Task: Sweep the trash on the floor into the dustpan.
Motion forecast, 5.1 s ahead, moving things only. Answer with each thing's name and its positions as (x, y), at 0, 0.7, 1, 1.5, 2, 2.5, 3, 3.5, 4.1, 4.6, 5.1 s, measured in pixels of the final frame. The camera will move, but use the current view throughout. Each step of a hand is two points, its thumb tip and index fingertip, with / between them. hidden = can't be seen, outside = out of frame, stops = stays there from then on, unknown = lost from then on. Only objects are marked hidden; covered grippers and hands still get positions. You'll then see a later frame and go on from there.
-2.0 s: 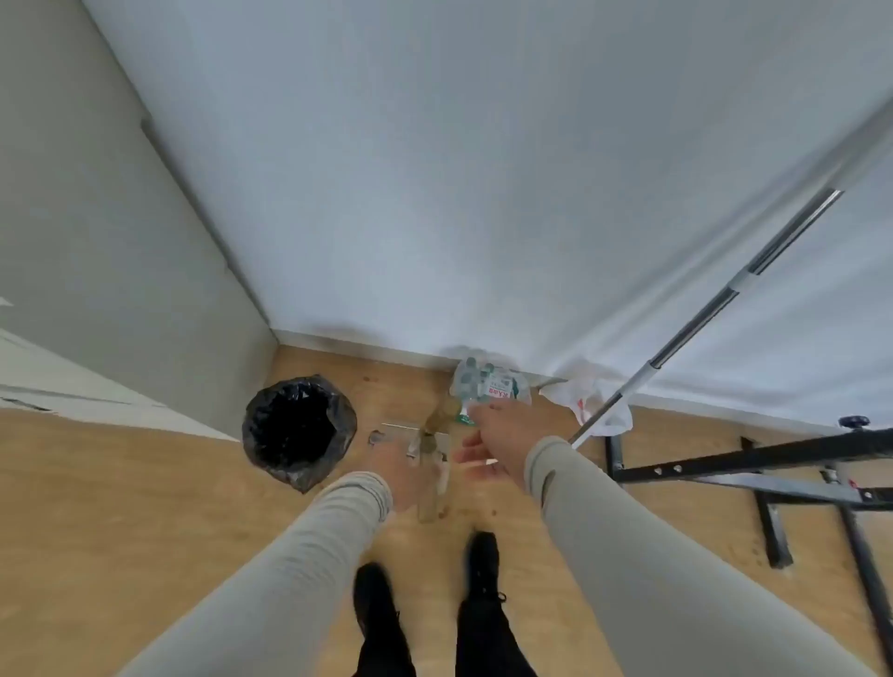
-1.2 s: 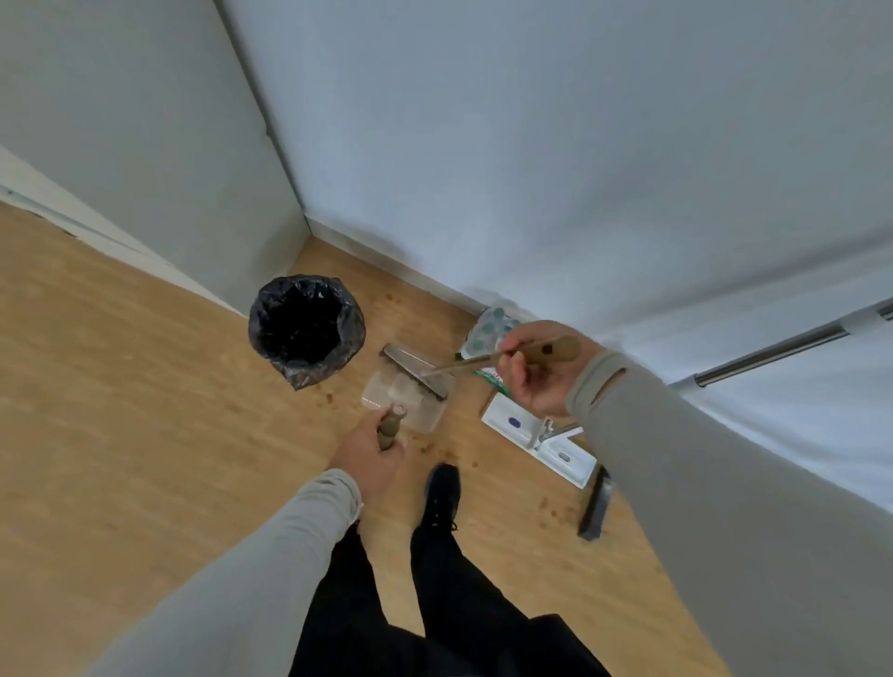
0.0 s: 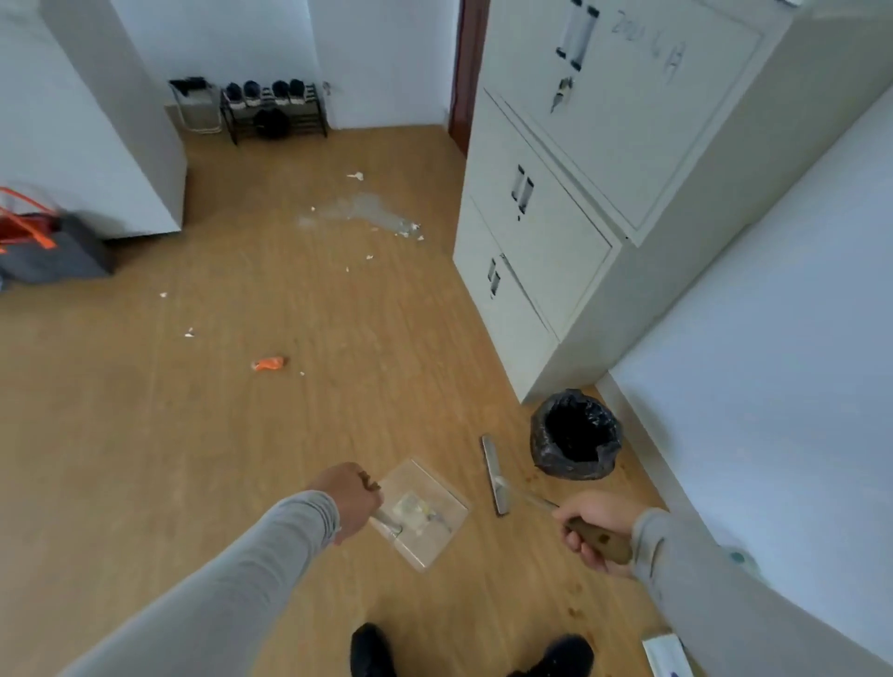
long-handled broom: (537, 500) (375, 344) (340, 296) (239, 264) (187, 283) (174, 278) (217, 195) (319, 149) (329, 141) (317, 116) (319, 149)
clear long-handled dustpan: (419, 512) (273, 374) (231, 344) (141, 293) (123, 284) (109, 283) (136, 224) (251, 164) (289, 185) (270, 150) (271, 147)
crumpled orange wrapper: (269, 364) (269, 364) (269, 364) (269, 364) (254, 366) (200, 403) (232, 344) (295, 281) (328, 289) (318, 286) hidden
left hand: (373, 492)/(368, 491) (208, 369)/(202, 376) (149, 338)/(144, 337) (85, 287)/(86, 286) (78, 274)/(82, 278) (67, 280)/(73, 284) (84, 223)/(85, 224) (193, 183)/(193, 183) (216, 239)/(213, 237) (237, 157)/(243, 163) (258, 147)/(260, 151)
right hand: (560, 524)/(565, 532) (416, 382)/(416, 379) (368, 324)/(369, 321) (260, 280)/(255, 285) (193, 296)/(209, 301) (183, 288)/(196, 297) (238, 206)/(247, 214) (329, 162)/(338, 173) (343, 148)/(345, 156) (331, 128)/(325, 128) (328, 152)/(333, 167)

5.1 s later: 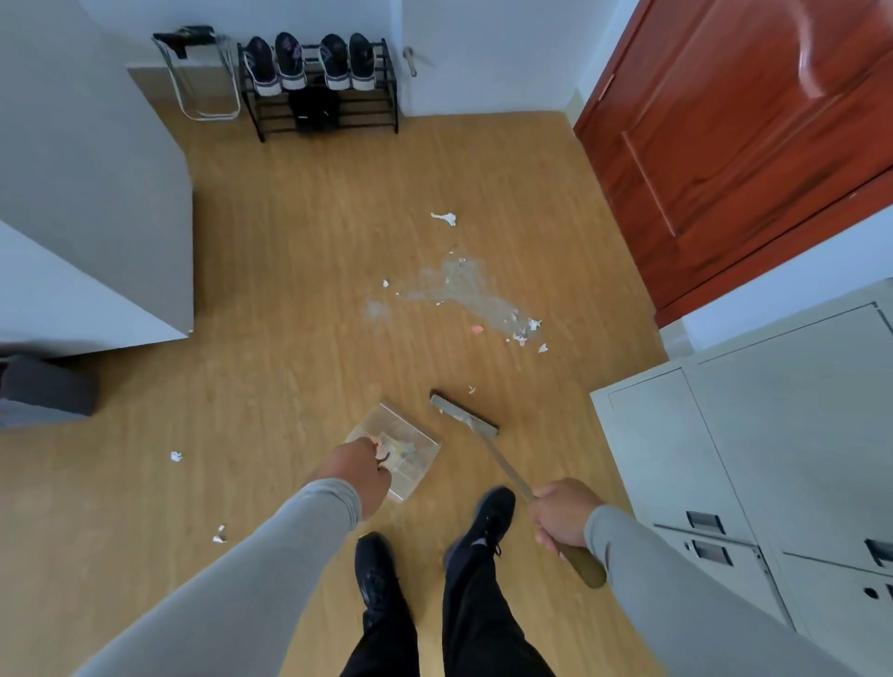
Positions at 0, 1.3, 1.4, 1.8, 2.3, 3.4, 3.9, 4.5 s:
long-handled broom: (505, 465) (521, 456) (500, 463) (570, 420) (673, 357) (587, 274) (591, 248) (588, 264)
clear long-handled dustpan: (396, 451) (411, 444) (411, 441) (424, 435) (501, 362) (501, 272) (491, 264) (480, 258)
crumpled orange wrapper: hidden (391, 432) (391, 430) (404, 418) (499, 341) (499, 237) (487, 226) (475, 220)
small orange scrap: (476, 329) (476, 329) (476, 329) (476, 329) (476, 329) (476, 329) (508, 231) (499, 240)
gray dust with white crumbs: (467, 289) (467, 289) (467, 289) (467, 289) (467, 289) (487, 257) (470, 252) (470, 252)
left hand: (372, 464)/(373, 464) (380, 446)/(381, 445) (378, 447)/(378, 445) (381, 433)/(386, 438) (445, 355)/(446, 357) (467, 267)/(469, 275) (458, 257)/(460, 265) (452, 252)/(454, 261)
right hand: (545, 523)/(532, 511) (556, 512)/(546, 483) (544, 517)/(533, 489) (635, 487)/(616, 489) (707, 400)/(706, 407) (601, 312)/(602, 314) (627, 277)/(612, 283) (652, 290)/(635, 289)

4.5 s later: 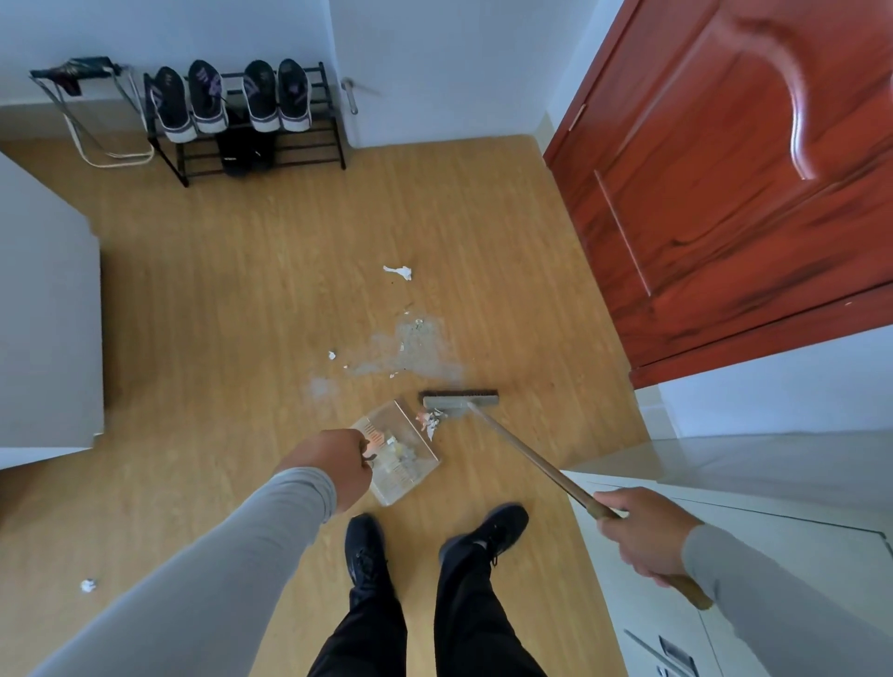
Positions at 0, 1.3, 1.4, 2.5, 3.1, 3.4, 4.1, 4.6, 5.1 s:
long-handled broom: (530, 455) (467, 501) (484, 502) (520, 379) (500, 340) (524, 347) (510, 398) (550, 415) (503, 455)
clear long-handled dustpan: (395, 452) (390, 461) (385, 460) (362, 426) (381, 378) (378, 377) (375, 410) (389, 438) (403, 433)
crumpled orange wrapper: (373, 442) hidden hidden (342, 423) (360, 379) (358, 377) hidden hidden hidden
gray dust with white crumbs: (414, 352) (414, 352) (414, 352) (414, 352) (411, 336) (403, 330) (385, 347) stops
left hand: (355, 455)/(362, 454) (353, 454)/(358, 450) (351, 454)/(356, 454) (324, 445)/(337, 438) (346, 403)/(354, 402) (344, 391)/(346, 389) (348, 416)/(354, 412) (358, 451)/(366, 449) (375, 439)/(379, 433)
right hand: (606, 522)/(588, 494) (523, 548)/(514, 522) (551, 549)/(542, 523) (588, 440)/(569, 434) (557, 376)/(535, 382) (597, 373)/(579, 364) (586, 440)/(570, 416) (605, 472)/(590, 469) (557, 503)/(544, 476)

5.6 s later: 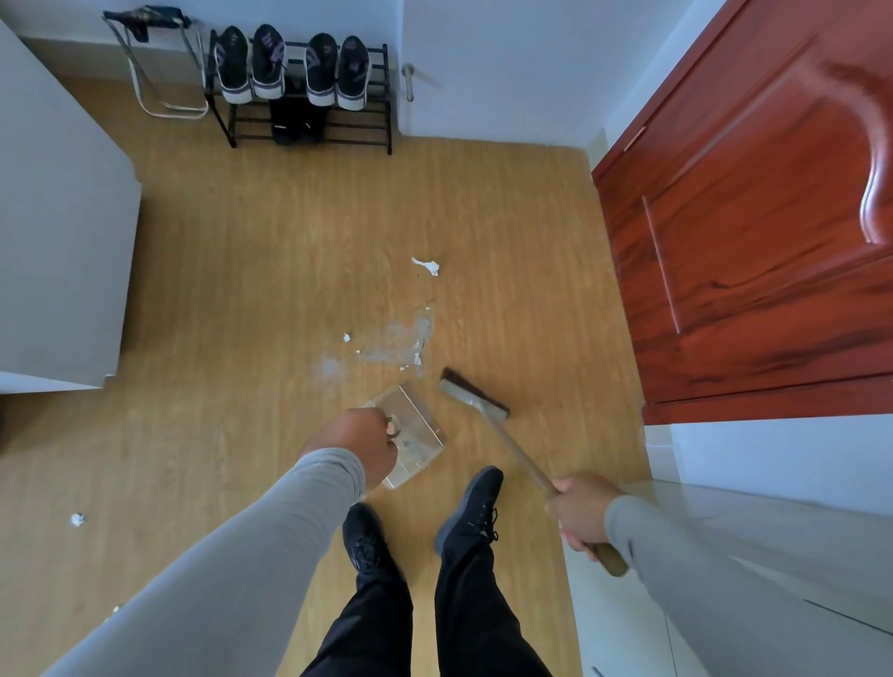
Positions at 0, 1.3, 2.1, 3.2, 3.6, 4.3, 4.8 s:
long-handled broom: (519, 452) (514, 384) (483, 318) (503, 248) (491, 307) (459, 392) (488, 380)
clear long-handled dustpan: (405, 437) (368, 419) (351, 383) (360, 374) (361, 372) (363, 384) (357, 399)
crumpled orange wrapper: hidden (343, 419) (332, 385) (337, 376) (339, 372) (343, 385) (329, 412)
long white paper scrap: (428, 265) (428, 265) (428, 265) (428, 262) (424, 312) (402, 375) (373, 414)
gray dust with white crumbs: (405, 345) (394, 349) (392, 329) (392, 329) (392, 329) (394, 351) hidden
left hand: (377, 435)/(381, 427) (317, 430)/(325, 427) (319, 400)/(326, 402) (327, 393)/(331, 389) (327, 392)/(330, 389) (328, 396)/(331, 392) (327, 405)/(328, 400)
right hand: (559, 509)/(549, 482) (561, 434)/(547, 427) (547, 352)/(537, 331) (573, 271)/(560, 254) (547, 331)/(536, 317) (505, 439)/(496, 431) (552, 426)/(541, 411)

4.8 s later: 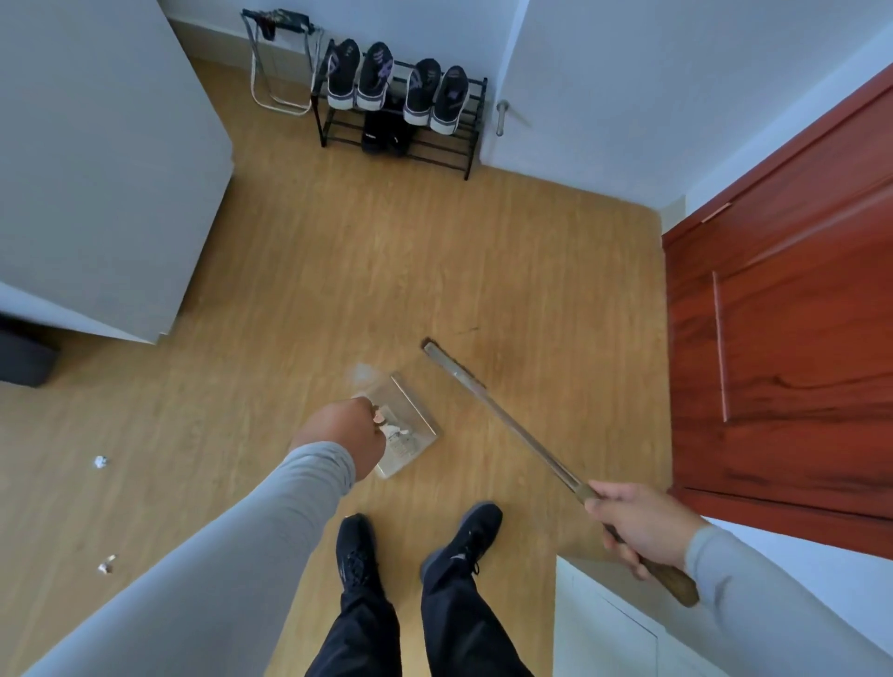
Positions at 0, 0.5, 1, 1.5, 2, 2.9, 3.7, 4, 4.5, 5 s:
long-handled broom: (530, 438) (499, 493) (503, 512) (477, 491) (399, 497) (359, 450) (382, 450) (438, 414) (368, 517) (407, 503)
clear long-handled dustpan: (396, 426) (389, 450) (349, 491) (323, 488) (279, 469) (246, 441) (244, 451) (244, 475) (237, 496) (232, 520)
crumpled orange wrapper: (366, 433) (346, 459) (324, 486) (295, 485) (250, 466) hidden hidden (208, 471) (202, 489) (197, 514)
long white paper scrap: (395, 430) (392, 444) (360, 483) (346, 480) (311, 464) hidden hidden hidden hidden hidden
left hand: (367, 426)/(367, 420) (344, 446)/(346, 446) (298, 504)/(302, 500) (248, 506)/(259, 503) (218, 479)/(223, 474) (189, 444)/(196, 445) (186, 457)/(189, 463) (165, 496)/(174, 495) (171, 507)/(177, 502) (153, 554)/(168, 545)
right hand: (590, 506)/(579, 484) (586, 569)/(571, 537) (526, 600)/(518, 579) (547, 573)/(538, 537) (444, 561)/(440, 544) (425, 483)/(427, 452) (463, 487)/(465, 455) (480, 483)/(485, 442) (449, 573)/(450, 531) (440, 589)/(443, 567)

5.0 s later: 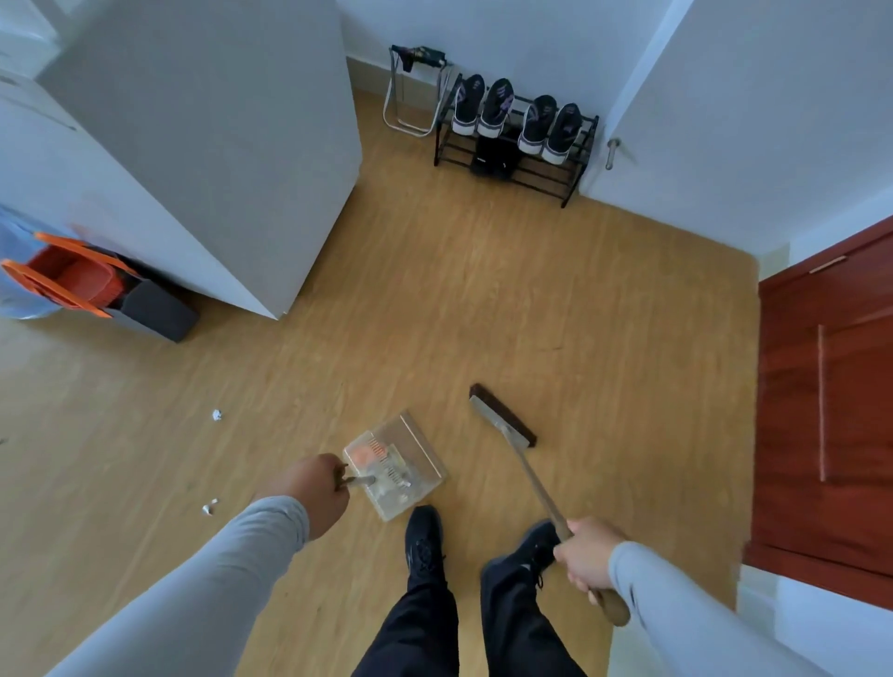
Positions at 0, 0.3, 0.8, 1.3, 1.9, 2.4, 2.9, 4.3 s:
long-handled broom: (536, 483) (514, 516) (663, 589) outside (574, 621) (527, 593) (550, 571) (395, 635)
clear long-handled dustpan: (393, 466) (391, 482) (412, 598) (383, 662) (363, 643) (385, 592) (374, 593) outside
crumpled orange wrapper: (367, 455) (364, 470) (384, 581) (358, 654) (335, 637) (360, 584) (349, 584) outside
left hand: (337, 479)/(341, 477) (336, 483)/(338, 479) (323, 612)/(324, 588) outside/(318, 668) (292, 656)/(300, 635) (326, 588)/(325, 582) (312, 593)/(315, 580) outside
right hand: (571, 562)/(565, 548) (599, 580)/(589, 551) (708, 665)/(699, 639) outside outside/(635, 670) outside/(547, 670) (626, 669)/(604, 614) outside

